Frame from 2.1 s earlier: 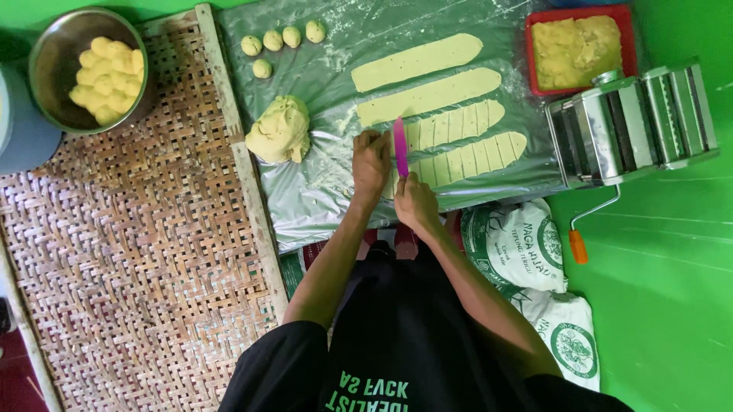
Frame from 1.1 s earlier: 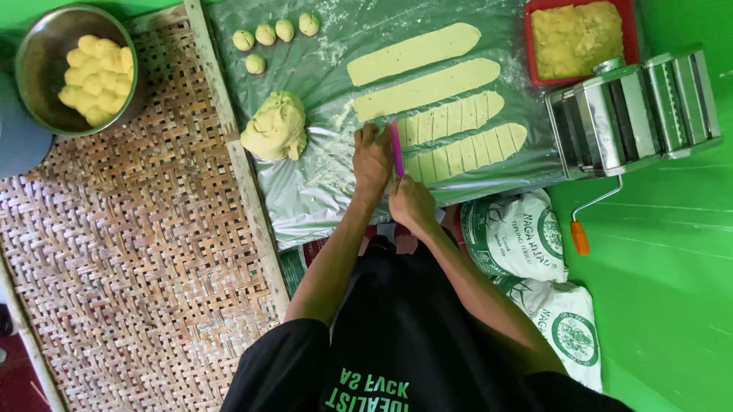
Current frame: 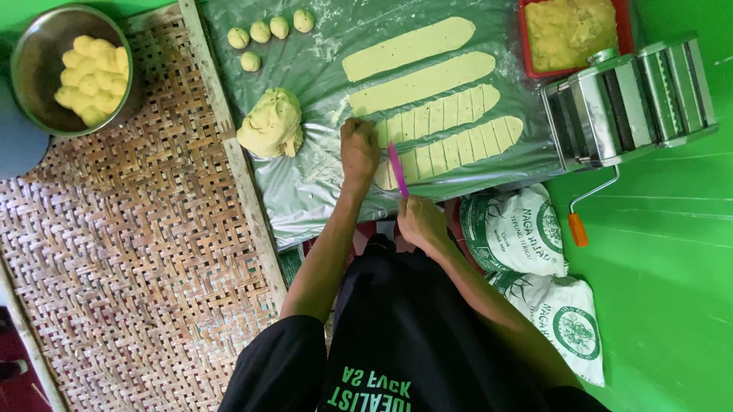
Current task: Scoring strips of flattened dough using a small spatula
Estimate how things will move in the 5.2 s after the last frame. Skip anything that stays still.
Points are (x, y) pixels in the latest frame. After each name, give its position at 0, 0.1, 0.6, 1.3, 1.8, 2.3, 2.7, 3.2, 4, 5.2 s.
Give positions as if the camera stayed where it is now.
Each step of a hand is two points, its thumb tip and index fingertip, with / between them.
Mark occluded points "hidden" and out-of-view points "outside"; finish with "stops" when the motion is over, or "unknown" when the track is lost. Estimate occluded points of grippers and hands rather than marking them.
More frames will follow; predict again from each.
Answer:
small pink plastic spatula: (403, 190) (406, 194) (432, 188) (430, 190) (432, 187) (433, 189) (435, 187) (444, 186) (518, 103) (508, 101)
left hand: (375, 133)/(375, 125) (374, 133)/(374, 127) (372, 132)/(373, 126) (371, 136)/(368, 125) (369, 134)/(367, 126) (361, 135)/(363, 126) (372, 141)/(372, 121) (378, 150)/(382, 132) (480, 95)/(492, 75) (499, 89)/(499, 68)
right hand: (400, 204)/(406, 219) (406, 208)/(408, 220) (428, 199)/(427, 218) (427, 199)/(427, 216) (431, 197)/(428, 214) (431, 199)/(429, 215) (431, 200)/(429, 215) (443, 197)/(440, 213) (516, 112)/(513, 123) (506, 119)/(508, 123)

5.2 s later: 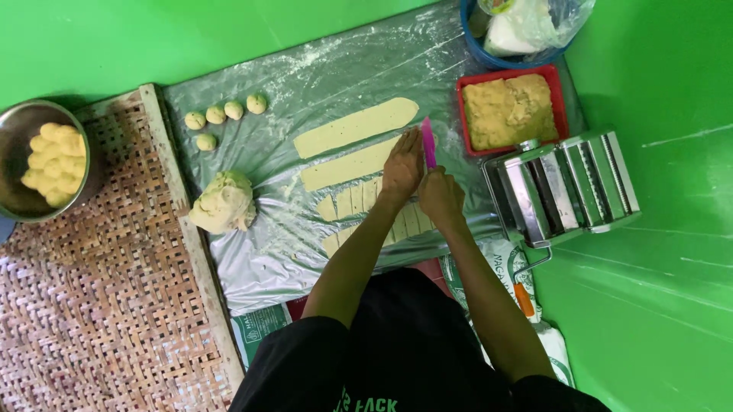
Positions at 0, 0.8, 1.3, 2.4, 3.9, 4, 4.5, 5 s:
small pink plastic spatula: (432, 161) (433, 168) (431, 172) (434, 184) (418, 165) (420, 165) (419, 170) (419, 176)
left hand: (425, 150)/(425, 132) (428, 155)/(427, 136) (425, 157)/(424, 134) (409, 156)/(411, 138) stops
right hand: (430, 177)/(435, 180) (431, 183)/(434, 189) (432, 184)/(433, 194) (433, 196)/(434, 209) (414, 177)/(418, 189) (413, 178)/(417, 189) (412, 190)/(419, 194) (412, 191)/(421, 199)

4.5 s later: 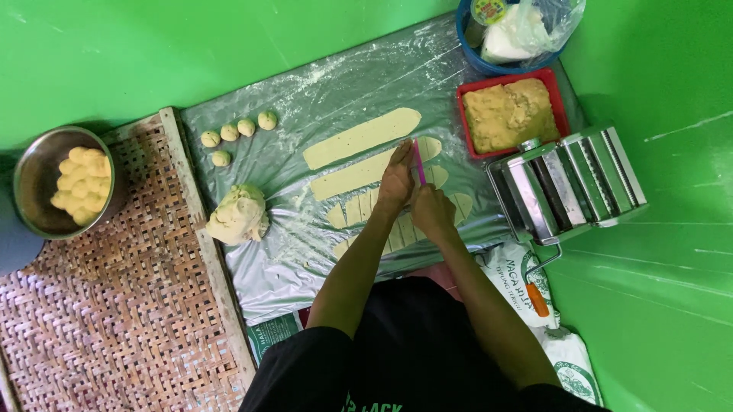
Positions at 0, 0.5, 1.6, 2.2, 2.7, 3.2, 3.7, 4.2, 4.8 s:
small pink plastic spatula: (423, 179) (423, 184) (423, 182) (408, 180) (410, 181) (414, 193) (415, 203) (403, 185) (395, 188)
left hand: (413, 169)/(415, 145) (411, 168)/(413, 145) (396, 165)/(396, 148) (401, 171)/(402, 150) (401, 172)/(403, 151) (400, 170)/(400, 148) (401, 167)/(399, 148) (387, 171)/(389, 153) (389, 178)/(389, 159)
right hand: (417, 198)/(423, 201) (417, 199)/(426, 206) (423, 188)/(427, 202) (406, 188)/(407, 202) (408, 191)/(408, 205) (409, 205)/(414, 215) (413, 210)/(417, 224) (400, 194)/(405, 204) (389, 204)/(394, 210)

